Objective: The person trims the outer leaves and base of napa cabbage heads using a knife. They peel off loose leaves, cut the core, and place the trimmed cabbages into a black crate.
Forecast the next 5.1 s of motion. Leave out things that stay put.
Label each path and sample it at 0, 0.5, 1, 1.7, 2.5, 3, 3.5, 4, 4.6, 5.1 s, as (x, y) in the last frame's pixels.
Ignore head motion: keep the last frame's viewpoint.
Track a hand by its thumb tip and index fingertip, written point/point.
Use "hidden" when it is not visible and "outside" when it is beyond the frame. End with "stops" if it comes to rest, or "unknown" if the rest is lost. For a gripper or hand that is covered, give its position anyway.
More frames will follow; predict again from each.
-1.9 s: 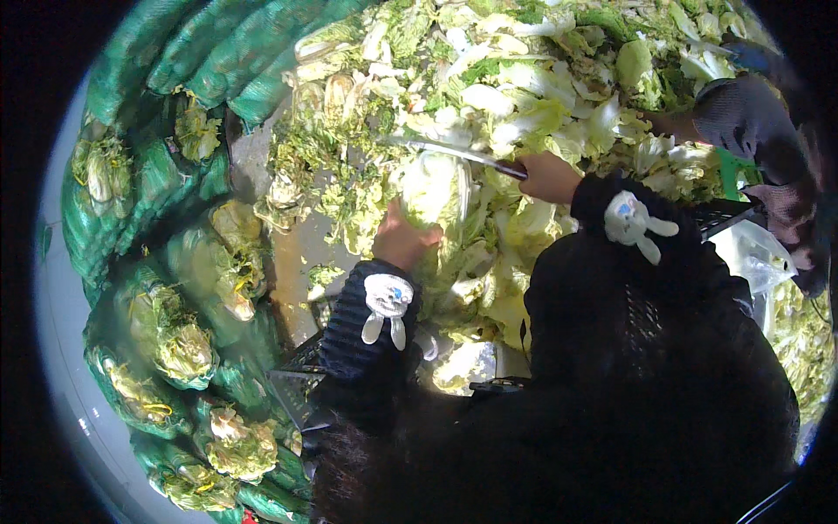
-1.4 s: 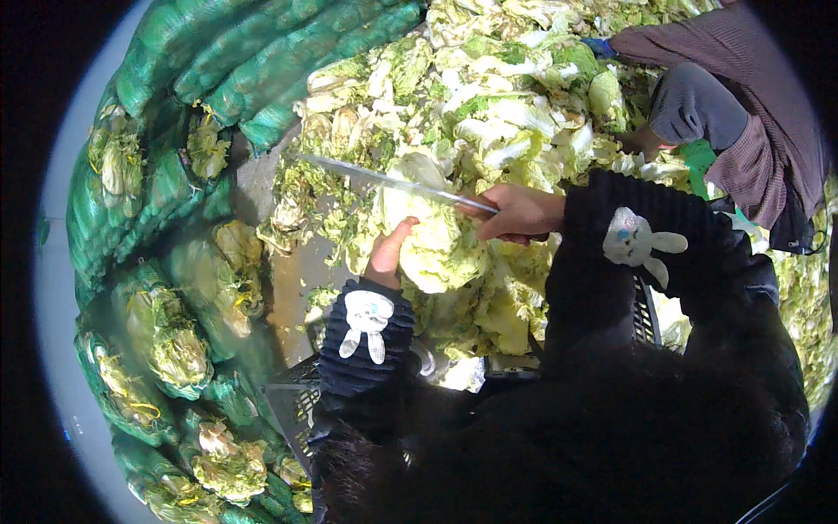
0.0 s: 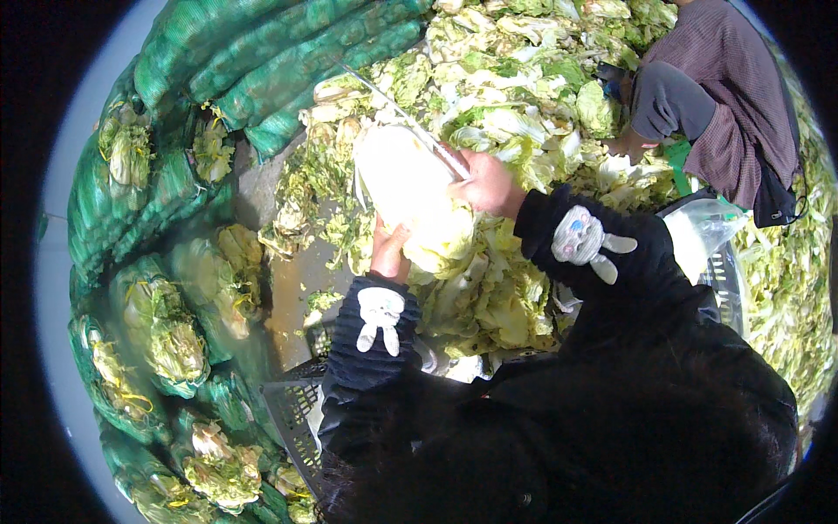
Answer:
large knife with wooden handle: (412, 124) (456, 101) (428, 112) (469, 143) (489, 152) (475, 51) (481, 152) (419, 99) (424, 102) (421, 119)
large pale napa cabbage: (416, 199) (396, 223) (395, 176) (391, 195) (413, 194) (414, 201) (406, 165) (425, 186) (427, 217) (434, 226)
left hand: (409, 224)/(400, 198) (381, 259)/(395, 219) (347, 212)/(379, 173) (326, 202)/(362, 161) (365, 195)/(383, 168) (378, 196)/(403, 176) (365, 167)/(388, 144) (407, 180)/(401, 158) (402, 207)/(411, 184) (408, 211)/(424, 195)
right hand: (450, 187)/(456, 174) (493, 152)/(506, 142) (441, 180)/(445, 176) (470, 184)/(461, 195) (498, 189)/(472, 192) (449, 96)/(446, 101) (472, 187)/(457, 191) (452, 190)/(462, 179) (479, 168)/(481, 154) (469, 166)/(472, 153)

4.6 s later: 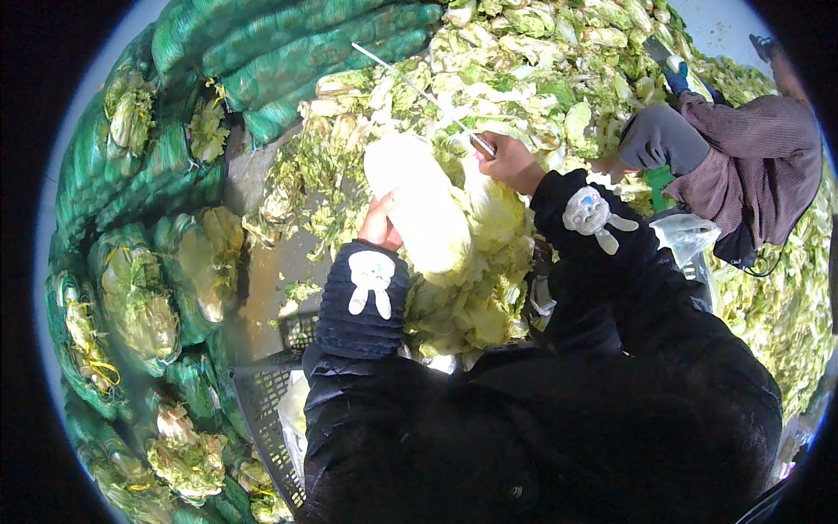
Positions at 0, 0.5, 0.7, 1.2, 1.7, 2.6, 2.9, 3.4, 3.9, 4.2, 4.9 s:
large knife with wooden handle: (429, 100) (426, 114) (448, 115) (399, 194) (419, 156) (454, 134) (473, 154) (405, 118) (428, 105) (406, 234) (461, 168)
large pale napa cabbage: (419, 207) (425, 215) (421, 200) (429, 217) (420, 204) (384, 178) (406, 190) (425, 201) (414, 208) (420, 195) (393, 204)
left hand: (398, 194)/(406, 175) (403, 198)/(418, 186) (414, 197)/(407, 170) (433, 230)/(426, 192) (437, 243)/(415, 184) (326, 179)/(364, 145) (345, 185)/(389, 156) (425, 198)/(411, 170) (430, 237)/(399, 179) (440, 234)/(416, 181) (331, 181)/(357, 165)
right hand: (473, 164)/(475, 153) (464, 162)/(467, 151) (461, 173)/(467, 170) (484, 192)/(476, 182) (508, 189)/(509, 179) (462, 182)/(456, 197) (466, 190)/(461, 192) (461, 199)/(467, 187) (496, 157)/(497, 142) (494, 213)/(487, 199) (467, 205)/(459, 214)

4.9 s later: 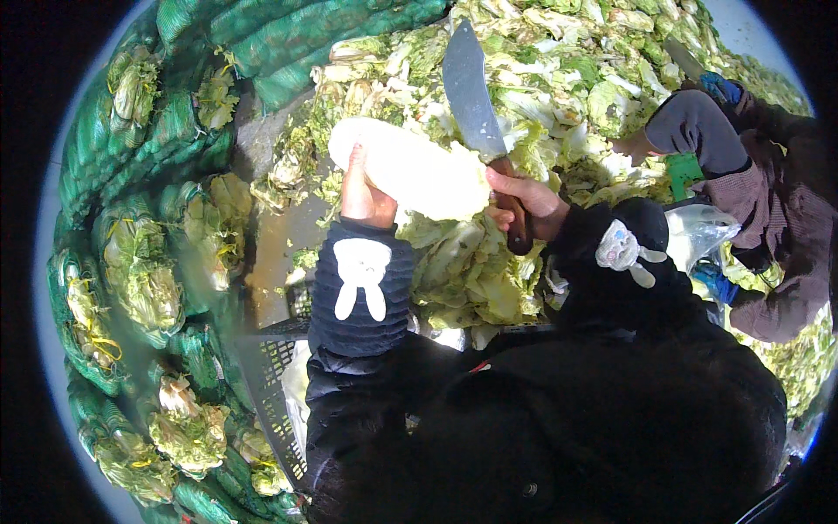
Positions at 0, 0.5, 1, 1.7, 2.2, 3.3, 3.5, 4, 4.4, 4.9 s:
large knife with wooden handle: (484, 134) (465, 137) (419, 131) (450, 32) (364, 72) (459, 58) (492, 77) (516, 113) (484, 144) hidden
large pale napa cabbage: (411, 168) (394, 151) (406, 169) (426, 172) (435, 185) (423, 175) (402, 154) (273, 188) (314, 464) hidden
left hand: (344, 142)/(374, 126) (322, 150)/(364, 110) (401, 168)/(395, 142) (443, 208)/(419, 134) (419, 173)/(433, 149) (387, 144)/(408, 131) (337, 138)/(384, 122) (232, 234)/(244, 190) (306, 485)/(302, 462) (293, 413)/(278, 403)
right hand: (490, 173)/(480, 182) (481, 163)/(460, 180) (502, 164)/(508, 150) (502, 125)/(509, 119) (455, 145)/(468, 132) (472, 128)/(480, 125) (493, 132)/(499, 134) (532, 163)/(537, 159) (515, 177)/(519, 174) (527, 211)/(533, 208)

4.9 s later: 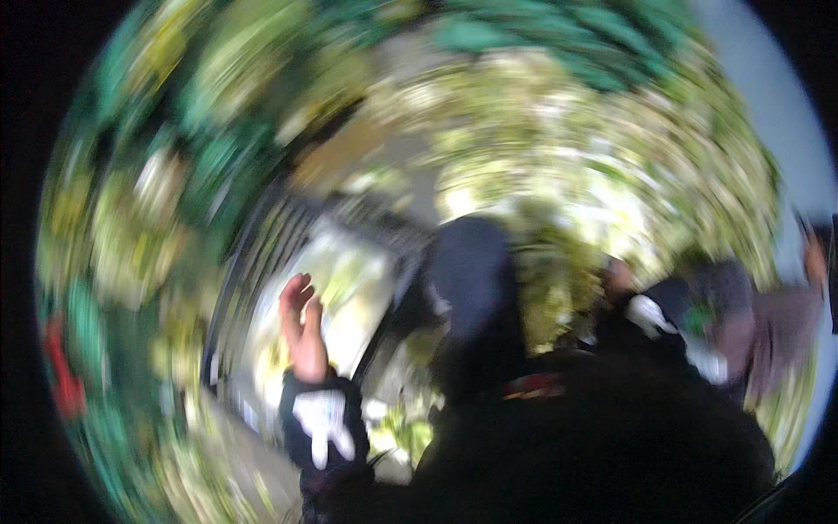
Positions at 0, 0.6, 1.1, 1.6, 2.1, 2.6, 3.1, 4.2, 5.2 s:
large knife with wooden handle: hidden hidden hidden hidden (638, 193) (551, 94) (551, 119) (540, 144) (557, 165)
small napa cabbage with browned leaves: hidden hidden hidden hidden hidden (519, 100) (517, 126) (491, 152) (517, 134)
left hand: (312, 299)/(298, 277) (712, 425)/(715, 421) (712, 467)/(716, 464) (723, 438)/(736, 435) (579, 140)/(578, 135) (504, 150)/(510, 130) (467, 131)/(464, 116) (485, 146)/(484, 145) (516, 137)/(498, 122)
right hand: (598, 272)/(602, 273) (605, 300)/(607, 301) (610, 318)/(612, 318) (596, 292)/(598, 294) (640, 240)/(643, 243) (573, 118)/(576, 116) (581, 124)/(574, 118) (558, 167)/(562, 170) (574, 188)/(571, 187)

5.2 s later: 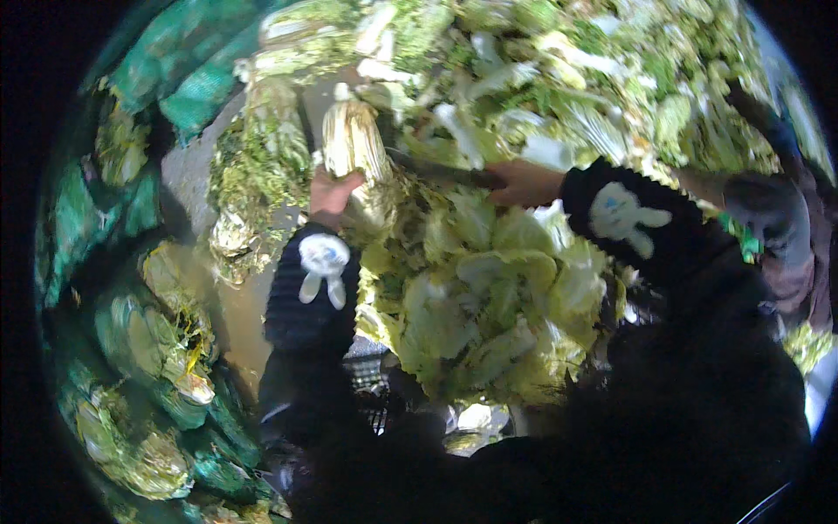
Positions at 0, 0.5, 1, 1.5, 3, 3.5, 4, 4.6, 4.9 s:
large knife with wooden handle: (445, 172) (562, 208) (542, 229) (530, 223) (531, 232) (572, 247) (553, 241) (548, 246) (554, 248)
small napa cabbage with browned leaves: (357, 157) (514, 248) (500, 253) (501, 250) (501, 244) (500, 252) (497, 240) (528, 235) (550, 236)
left hand: (359, 172)/(323, 162) (509, 293)/(496, 267) (494, 261)/(485, 238) (496, 257)/(485, 235) (485, 272)/(481, 253) (449, 255)/(439, 241) (488, 251)/(474, 224) (522, 275)/(511, 234) (542, 276)/(536, 237)
right hand: (494, 198)/(489, 187) (597, 263)/(598, 243) (577, 280)/(580, 268) (566, 281)/(564, 267) (560, 283)/(560, 281) (596, 300)/(592, 293) (581, 298)/(577, 297) (595, 290)/(596, 275) (600, 286)/(601, 272)

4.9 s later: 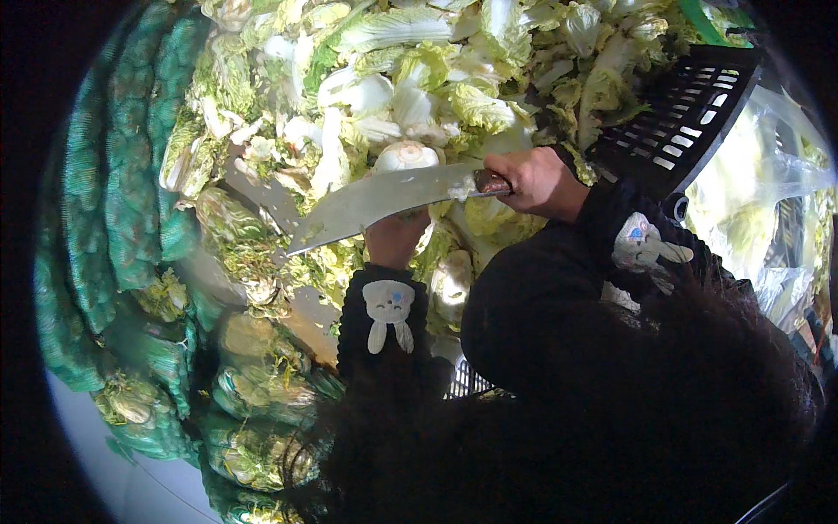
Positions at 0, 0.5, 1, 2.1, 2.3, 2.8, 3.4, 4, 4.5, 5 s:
large knife with wooden handle: (403, 193) (406, 205) (439, 120) (349, 266) (357, 218) (353, 287) (391, 124) (444, 108) (211, 182) (208, 183)
small napa cabbage with browned leaves: (405, 177) (403, 193) (347, 242) (342, 237) (348, 255) (339, 248) (344, 280) hidden hidden hidden
left hand: (431, 211)/(402, 181) (424, 236)/(392, 201) (383, 252)/(310, 232) (381, 234)/(336, 214) (381, 261)/(341, 241) (376, 251)/(325, 232) (388, 277)/(307, 267) (322, 263)/(312, 249) (282, 300)/(273, 291) (271, 372)/(264, 346)
right hand: (496, 189)/(490, 173) (497, 190)/(489, 179) (518, 158)/(517, 140) (459, 211)/(446, 197) (477, 179)/(453, 159) (468, 226)/(454, 209) (500, 142)/(493, 125) (522, 126)/(513, 100) (242, 156)/(230, 152) (219, 168)/(216, 165)

